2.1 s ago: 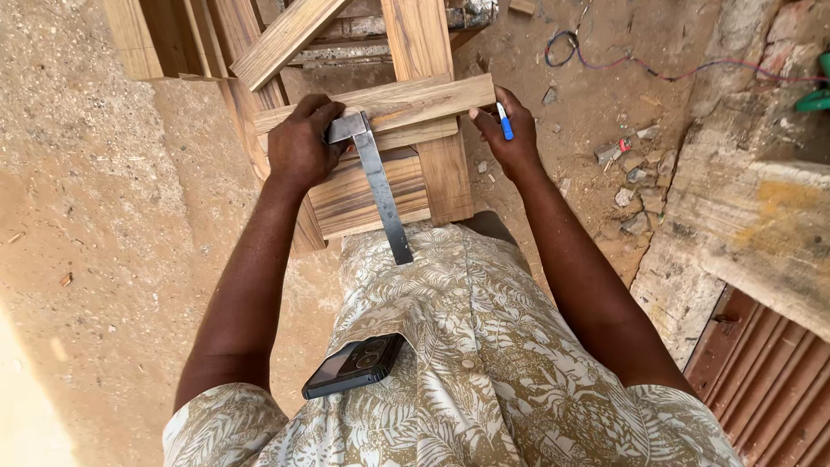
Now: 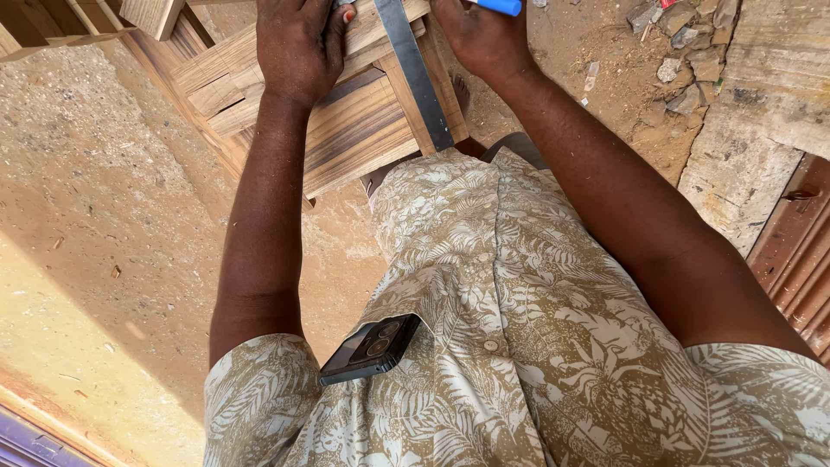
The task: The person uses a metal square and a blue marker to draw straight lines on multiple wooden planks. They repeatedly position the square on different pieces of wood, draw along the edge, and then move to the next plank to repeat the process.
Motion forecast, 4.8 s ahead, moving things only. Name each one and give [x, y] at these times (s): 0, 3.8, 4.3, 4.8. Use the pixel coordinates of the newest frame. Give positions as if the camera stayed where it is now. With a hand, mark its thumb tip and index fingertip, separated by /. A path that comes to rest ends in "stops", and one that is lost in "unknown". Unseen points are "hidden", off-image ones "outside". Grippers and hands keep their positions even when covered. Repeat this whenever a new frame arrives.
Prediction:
blue marker: [497, 4] [483, 6] [470, 1] [506, 0]
right hand: outside/[443, 9] outside outside outside

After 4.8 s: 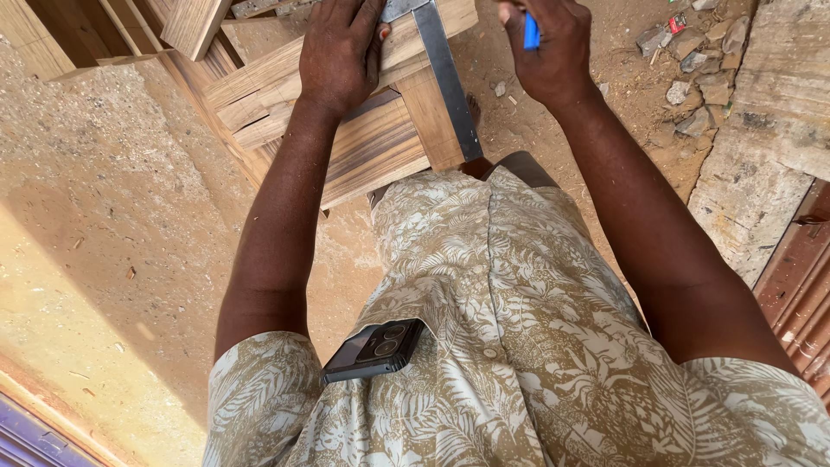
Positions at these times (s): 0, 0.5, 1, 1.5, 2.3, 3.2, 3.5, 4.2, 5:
metal try square: [437, 54] [418, 63] [430, 74] [433, 60] [434, 54] [437, 57] [437, 57] [456, 48] [456, 50]
blue marker: [530, 26] outside outside outside [488, 63] [480, 75] [511, 99] [508, 56] [517, 103]
short wooden plank: [370, 58] [377, 44] [393, 71] stops
left hand: [384, 25]/outside [360, 36]/outside [390, 59]/[394, 12] [395, 58]/[393, 2] [396, 62]/[398, 3] [398, 59]/[400, 1] [396, 60]/outside [413, 50]/outside [412, 54]/outside
right hand: [498, 15]/outside [496, 32]/[497, 7] [506, 19]/[504, 39] outside [478, 65]/[478, 39] [472, 84]/[472, 53] [498, 105]/[499, 72] [492, 69]/[495, 40] [506, 97]/[503, 78]

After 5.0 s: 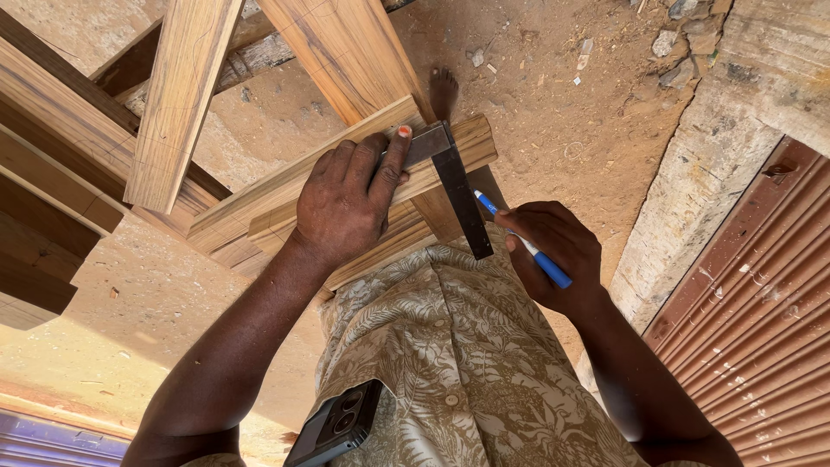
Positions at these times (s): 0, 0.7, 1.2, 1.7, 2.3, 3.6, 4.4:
metal try square: [453, 175] [457, 181] [409, 241] [365, 243] [503, 139] [565, 177] [571, 168]
blue marker: [521, 239] [564, 257] [522, 193] [524, 199] [563, 199] [585, 213] [593, 205]
short wooden plank: [389, 183] [391, 185] [381, 166] [381, 166] [315, 125] outside [118, 0]
left hand: [406, 177]/[404, 126] [409, 178]/[405, 132] [350, 246]/[332, 216] [313, 263]/[285, 244] [318, 154]/[285, 110] [108, 11]/[170, 22] [171, 31]/outside
right hand: [509, 231]/[504, 211] [518, 233]/[533, 225] [496, 166]/[493, 154] [492, 173]/[489, 160] [538, 192]/[551, 163] [569, 206]/[586, 189] [575, 205]/[592, 186]

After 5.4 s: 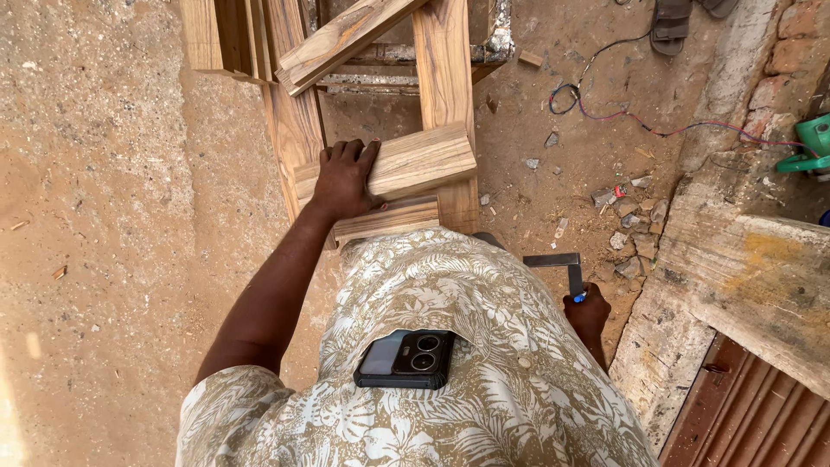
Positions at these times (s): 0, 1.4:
metal try square: [564, 262] [463, 215]
blue marker: [580, 297] [485, 277]
bundle of short wooden planks: [389, 166] [401, 201]
left hand: [385, 207]/[375, 140] [423, 219]/[420, 186]
right hand: [562, 293]/[578, 282] [462, 269]/[481, 238]

